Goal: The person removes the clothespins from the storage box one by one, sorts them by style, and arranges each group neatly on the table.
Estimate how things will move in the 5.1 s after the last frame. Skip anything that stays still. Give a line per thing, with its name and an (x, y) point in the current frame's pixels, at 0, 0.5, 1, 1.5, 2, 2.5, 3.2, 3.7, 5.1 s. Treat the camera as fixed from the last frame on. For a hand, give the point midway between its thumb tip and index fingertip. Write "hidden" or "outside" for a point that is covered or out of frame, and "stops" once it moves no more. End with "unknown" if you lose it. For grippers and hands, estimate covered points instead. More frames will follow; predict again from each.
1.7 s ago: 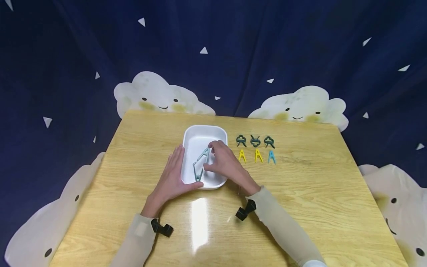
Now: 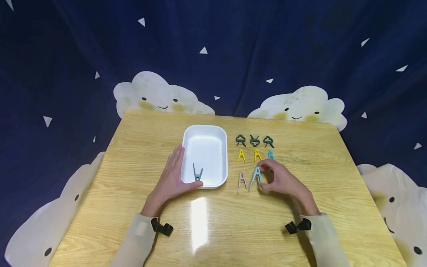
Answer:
gray-green large clothespin: (197, 174) (197, 174) (197, 174) (197, 174) (197, 174) (197, 174) (197, 174) (197, 174) (197, 163)
right hand: (260, 177) (265, 179) (263, 180) (262, 178) (263, 173) (240, 167) (203, 168) (195, 175) (197, 166)

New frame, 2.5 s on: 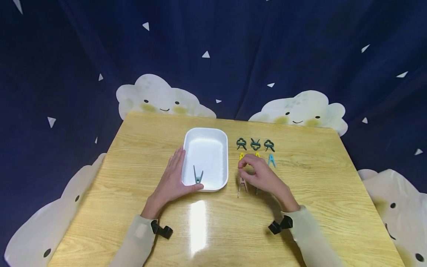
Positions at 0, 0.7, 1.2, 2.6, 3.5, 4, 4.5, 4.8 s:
gray-green large clothespin: (198, 177) (198, 177) (198, 177) (198, 165) (200, 166) (207, 164) (231, 165) (246, 168)
right hand: (241, 170) (204, 171) (195, 178) (198, 169) (199, 168) (205, 165) (228, 165) (243, 168)

